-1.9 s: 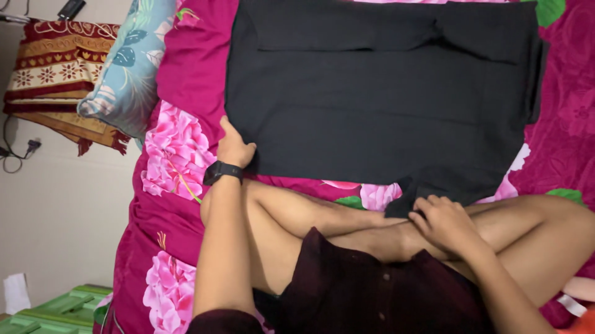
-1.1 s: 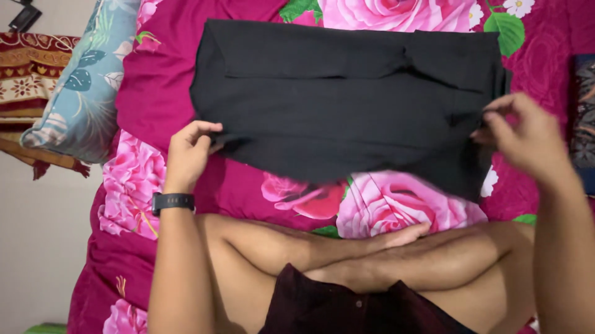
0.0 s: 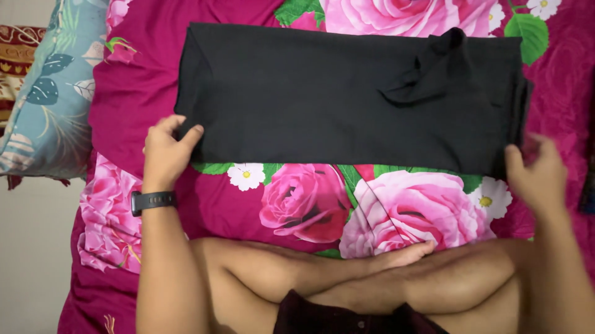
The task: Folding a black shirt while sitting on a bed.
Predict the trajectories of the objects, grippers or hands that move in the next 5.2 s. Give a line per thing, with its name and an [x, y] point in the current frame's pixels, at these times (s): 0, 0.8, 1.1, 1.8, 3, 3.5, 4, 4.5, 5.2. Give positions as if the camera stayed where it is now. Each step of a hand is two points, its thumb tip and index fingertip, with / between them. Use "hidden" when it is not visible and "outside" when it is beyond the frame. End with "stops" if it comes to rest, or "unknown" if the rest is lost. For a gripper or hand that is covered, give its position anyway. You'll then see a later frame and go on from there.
black button-up shirt: [353, 98] [356, 94] [359, 98] [361, 116] [372, 119] [361, 122] [361, 122] [365, 146] [368, 137]
left hand: [201, 129]/[188, 125] [184, 152]/[178, 160] [179, 149]/[179, 157] [186, 154]/[180, 145] [192, 108]/[189, 107] [311, 147]/[302, 112] [284, 163]/[272, 133] [200, 185]/[193, 168] [225, 184]/[226, 182]
right hand: [509, 152]/[529, 143] [493, 159]/[505, 145] [503, 150]/[494, 158] [496, 173]/[502, 177] [489, 130]/[496, 126] [395, 156]/[414, 128] [388, 180]/[395, 148] [472, 212]/[486, 187] [467, 206]/[470, 202]

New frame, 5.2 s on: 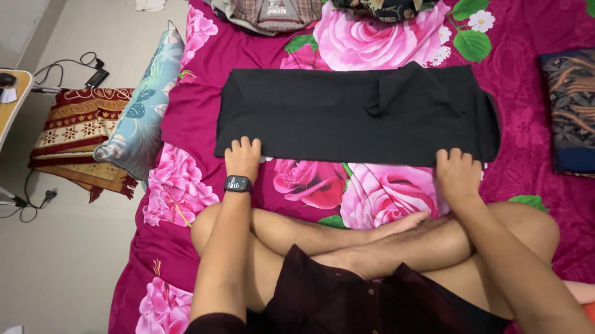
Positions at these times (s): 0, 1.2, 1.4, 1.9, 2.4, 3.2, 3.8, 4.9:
black button-up shirt: [357, 116] [346, 135] [351, 135] [352, 133] [364, 132] [358, 132] [350, 135] [356, 137]
left hand: [251, 149]/[252, 147] [264, 144]/[250, 121] [246, 144]/[226, 125] [394, 100]/[383, 85] [411, 108]/[417, 107] [411, 175]/[418, 160] [393, 141]/[377, 127] [412, 111]/[390, 98]
right hand: [443, 166]/[445, 162] [423, 182]/[423, 153] [451, 171]/[449, 151] [445, 105]/[460, 93] [469, 102]/[474, 86] [455, 138]/[457, 125] [459, 133]/[468, 120] [470, 111]/[484, 99]

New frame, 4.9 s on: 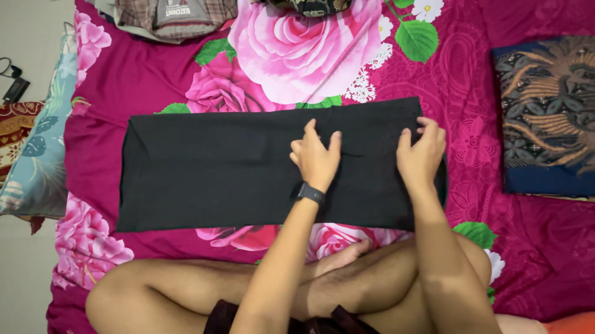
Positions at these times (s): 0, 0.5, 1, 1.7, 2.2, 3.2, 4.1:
left hand: [339, 136]/[314, 121] [325, 140]/[312, 123] [319, 141]/[309, 121] [340, 149]/[335, 120] [281, 132]/[277, 111] [214, 135]/[195, 109] [151, 205]/[144, 178]
right hand: [406, 131]/[421, 118] [401, 132]/[416, 123] [401, 135]/[413, 130] [356, 151]/[364, 123] [357, 153]/[364, 126] [361, 151]/[370, 129] [364, 150]/[372, 130]

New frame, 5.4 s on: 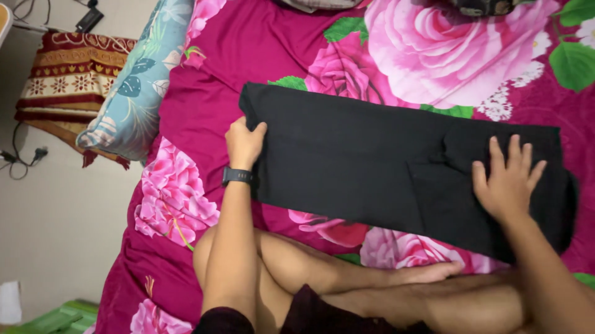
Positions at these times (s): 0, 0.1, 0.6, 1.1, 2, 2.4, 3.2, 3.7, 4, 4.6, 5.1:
black button-up shirt: [402, 169] [399, 172] [476, 186] [474, 175] [467, 166] [466, 168] [468, 170] [471, 169] [470, 168] [483, 175] [481, 167]
left hand: [264, 123]/[251, 121] [256, 122]/[251, 116] [434, 136]/[424, 104] [477, 231]/[499, 191] [385, 219]/[390, 200] [381, 219]/[388, 200] [382, 218]/[389, 198] [384, 216]/[390, 197] [385, 215]/[391, 196] [384, 216]/[387, 201] [379, 216]/[386, 205]
right hand: [480, 166]/[500, 145] [495, 168]/[522, 146] outside/[572, 156] [537, 163]/[555, 149] [540, 202]/[585, 168] [548, 193]/[576, 182] [584, 188]/outside [587, 186]/outside [583, 196]/outside [416, 228]/[422, 220] [526, 234]/[523, 227]

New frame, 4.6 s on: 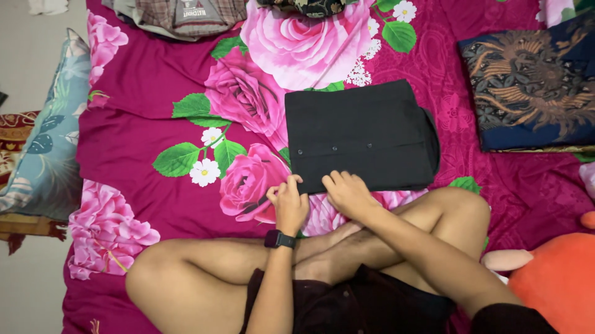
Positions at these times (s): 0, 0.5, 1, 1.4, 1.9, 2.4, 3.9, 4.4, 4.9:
left hand: [303, 195]/[300, 181] [299, 196]/[300, 183] [300, 196]/[297, 186] [296, 194]/[286, 183] [293, 196]/[286, 182] [298, 197]/[288, 181] [298, 202]/[297, 175] [303, 203]/[301, 178] [313, 166]/[299, 153]
right hand: [328, 193]/[329, 184] [405, 174]/[402, 170] [391, 180]/[394, 173] [297, 186]/[284, 166] [299, 202]/[288, 182] [302, 193]/[293, 166] [313, 173]/[302, 183] [423, 159]/[414, 166] [366, 145]/[372, 123]

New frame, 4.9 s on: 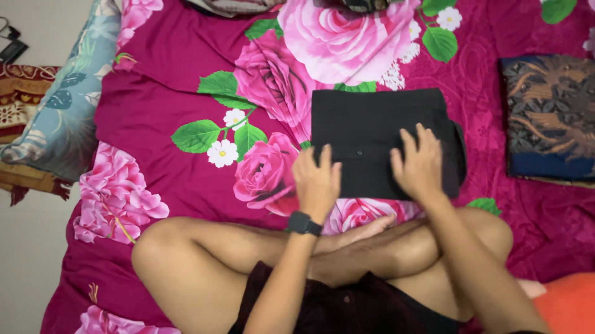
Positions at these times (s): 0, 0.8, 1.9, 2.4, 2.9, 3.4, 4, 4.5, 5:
left hand: [335, 165]/[324, 149] [352, 120]/[350, 95] [330, 101]/[319, 79] [364, 110]/[362, 85] [373, 130]/[370, 103] [346, 157]/[337, 131] [339, 194]/[331, 166] [338, 205]/[335, 176] [330, 197]/[337, 180]
right hand: [394, 152]/[404, 130] [354, 125]/[355, 103] [415, 94]/[426, 75] [374, 105]/[381, 82] [374, 123]/[375, 101] [397, 150]/[407, 127] [409, 177]/[435, 157] [408, 188]/[436, 169] [389, 205]/[390, 179]

